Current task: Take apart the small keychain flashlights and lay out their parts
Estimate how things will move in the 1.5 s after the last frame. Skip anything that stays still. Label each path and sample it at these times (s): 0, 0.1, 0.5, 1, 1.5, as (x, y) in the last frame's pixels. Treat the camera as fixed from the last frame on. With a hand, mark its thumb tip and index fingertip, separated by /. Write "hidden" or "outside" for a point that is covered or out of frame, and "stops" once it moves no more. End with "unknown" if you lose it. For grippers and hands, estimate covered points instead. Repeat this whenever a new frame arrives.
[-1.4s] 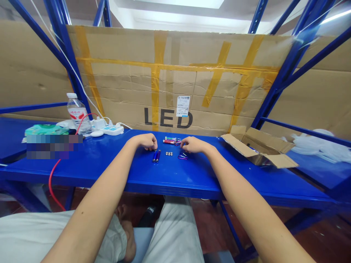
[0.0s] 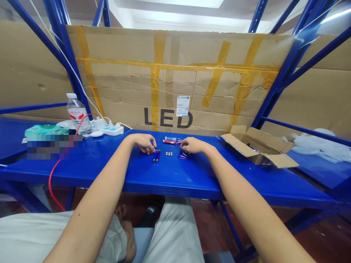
left hand: (155, 152)/(156, 149) (155, 153)/(156, 148) (156, 153)/(158, 145) (156, 146)/(157, 144) (171, 143)/(173, 143)
right hand: (184, 150)/(181, 151) (183, 150)/(181, 151) (183, 150)/(181, 151) (183, 147)/(181, 148) (182, 145)/(176, 143)

